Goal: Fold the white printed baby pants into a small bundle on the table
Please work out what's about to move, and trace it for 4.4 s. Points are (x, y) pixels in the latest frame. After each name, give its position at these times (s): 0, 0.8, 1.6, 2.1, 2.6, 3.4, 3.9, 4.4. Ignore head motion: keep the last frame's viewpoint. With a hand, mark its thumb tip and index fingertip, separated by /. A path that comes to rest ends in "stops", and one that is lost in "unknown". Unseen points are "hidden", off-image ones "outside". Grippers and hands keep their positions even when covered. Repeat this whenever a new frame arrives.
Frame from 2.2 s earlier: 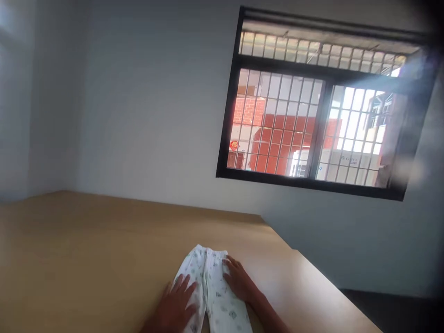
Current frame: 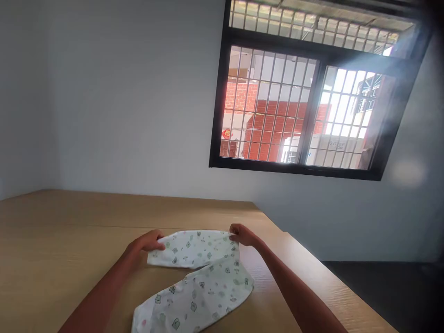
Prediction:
white printed baby pants: (201, 276) (252, 313) (240, 325) (231, 314) (218, 298) (198, 277) (199, 311) (208, 276)
left hand: (168, 241)/(163, 239) outside (229, 327)/(231, 309) unknown
right hand: (229, 235)/(233, 236) outside (278, 322)/(278, 318) unknown

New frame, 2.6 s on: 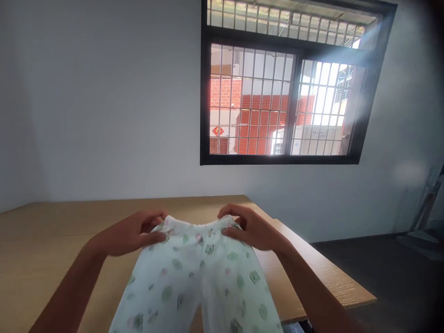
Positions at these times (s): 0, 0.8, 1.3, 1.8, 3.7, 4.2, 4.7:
white printed baby pants: (200, 273) (192, 265) (194, 293) (200, 262) (189, 288) (185, 279) (186, 268)
right hand: (223, 231)/(220, 223) (210, 238)/(209, 231) (235, 323)/(226, 302) (231, 249)/(227, 253) unknown

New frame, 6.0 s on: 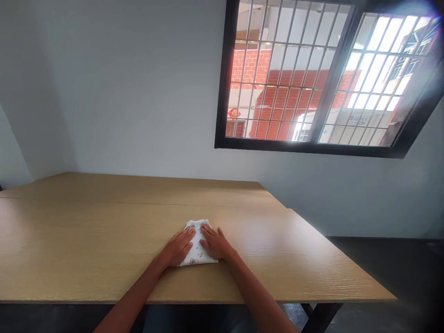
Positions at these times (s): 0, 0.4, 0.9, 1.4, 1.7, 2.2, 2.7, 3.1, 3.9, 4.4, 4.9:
white printed baby pants: (198, 244) (199, 239) (202, 263) (201, 256) (201, 256) (201, 258) (202, 289) (203, 263) (197, 238) (203, 241) (203, 241)
left hand: (191, 241)/(196, 231) (194, 255)/(200, 240) (188, 267)/(191, 264) (194, 245)/(190, 248) (192, 244)/(189, 248) (188, 250)/(189, 241) (193, 304)/(195, 298) (192, 242)/(193, 243) (176, 241)/(175, 236) (184, 249)/(185, 247) (187, 246)/(187, 249)
right hand: (201, 240)/(199, 227) (202, 260)/(198, 241) (216, 270)/(209, 266) (213, 245)/(210, 245) (213, 244)/(210, 245) (215, 250)/(210, 244) (216, 298)/(210, 298) (219, 251)/(215, 248) (214, 284)/(209, 286) (215, 293)/(206, 289) (214, 232)/(212, 235)

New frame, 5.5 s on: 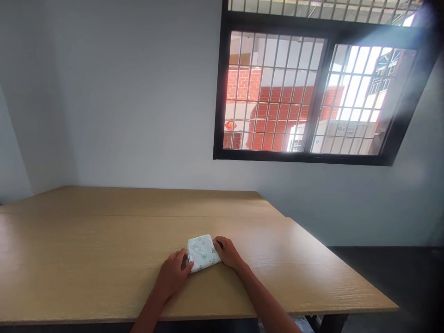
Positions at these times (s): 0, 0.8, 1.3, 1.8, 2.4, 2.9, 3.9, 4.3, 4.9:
white printed baby pants: (203, 253) (202, 254) (202, 259) (215, 288) (209, 271) (210, 256) (208, 289) (207, 267) (209, 263)
left hand: (191, 260)/(187, 263) (192, 261)/(191, 250) (194, 265)/(191, 244) (205, 264)/(204, 253) (199, 252)/(197, 240) (203, 232)/(204, 229) unknown
right hand: (214, 240)/(213, 248) (214, 250)/(210, 242) (210, 253)/(209, 249) (219, 276)/(217, 262) (220, 248)/(222, 249) (216, 233)/(215, 226) (221, 309)/(214, 289) (218, 239)/(215, 245) (222, 288)/(222, 254)

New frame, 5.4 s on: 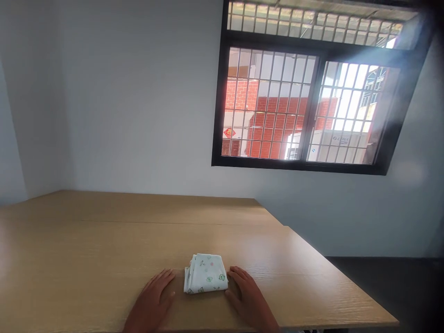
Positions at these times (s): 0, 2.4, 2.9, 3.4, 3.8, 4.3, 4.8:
white printed baby pants: (206, 274) hidden hidden hidden (216, 279) (210, 282) (209, 264)

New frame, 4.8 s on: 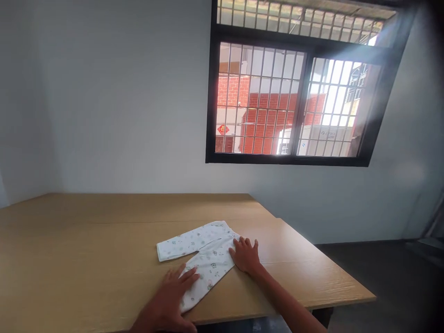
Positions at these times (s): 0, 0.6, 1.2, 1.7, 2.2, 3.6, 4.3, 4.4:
white printed baby pants: (205, 257) (211, 268) (216, 257) (211, 260) (211, 260) (194, 280) stops
left hand: outside/(199, 273) (156, 270)/(162, 270) (183, 242)/(181, 243) (193, 255)/(195, 245) (207, 264)/(209, 249) unknown
right hand: (231, 247)/(234, 241) (256, 285)/(254, 287) (250, 255)/(248, 248) (245, 260)/(240, 255) (215, 265)/(219, 250) (197, 250)/(192, 245) (188, 267)/(182, 253) (190, 281)/(187, 257)

